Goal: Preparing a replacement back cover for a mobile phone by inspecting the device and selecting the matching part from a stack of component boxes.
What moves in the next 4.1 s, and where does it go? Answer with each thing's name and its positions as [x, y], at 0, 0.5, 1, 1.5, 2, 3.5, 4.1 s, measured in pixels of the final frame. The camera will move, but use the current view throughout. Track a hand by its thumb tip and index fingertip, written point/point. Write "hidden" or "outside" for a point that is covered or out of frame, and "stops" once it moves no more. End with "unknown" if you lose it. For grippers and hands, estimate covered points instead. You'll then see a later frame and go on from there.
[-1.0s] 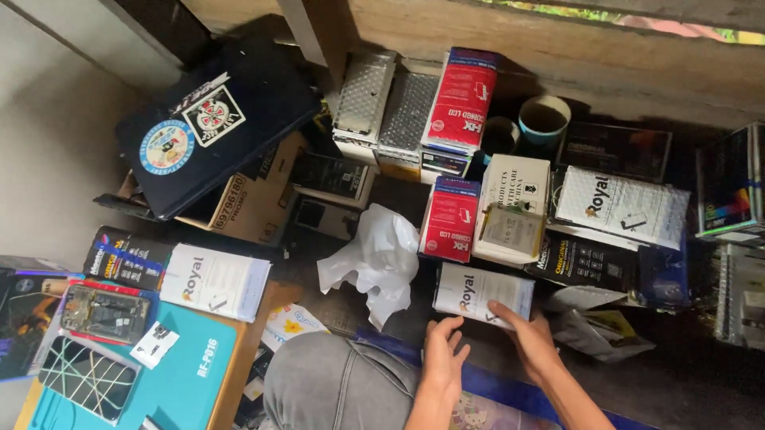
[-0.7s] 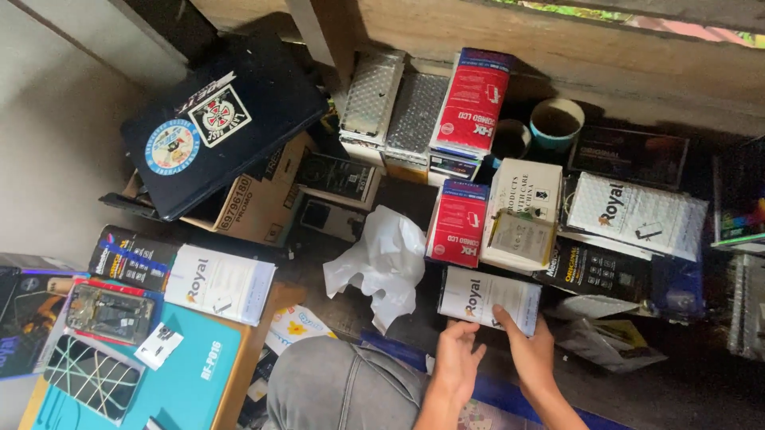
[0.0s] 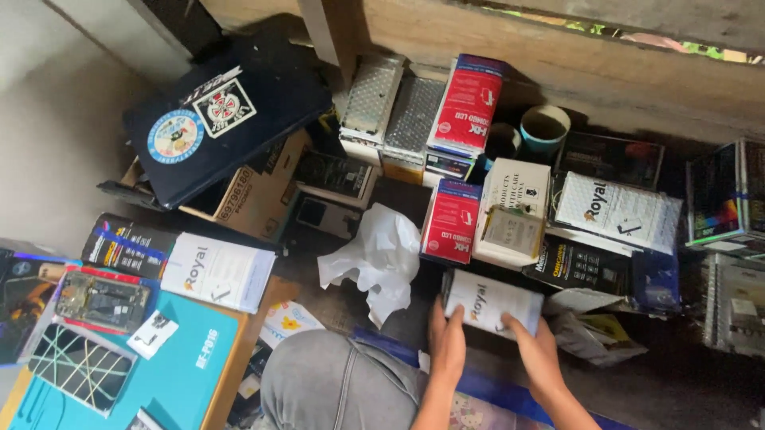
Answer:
white Royal parts box: [493, 303] [512, 297] [496, 300] hidden hidden hidden hidden
left hand: [457, 308]/[445, 290] [473, 304]/[454, 285] outside/[326, 397] outside outside outside outside
right hand: [506, 313]/[517, 309] [522, 304]/[536, 309] [436, 346]/[444, 306] outside outside outside outside

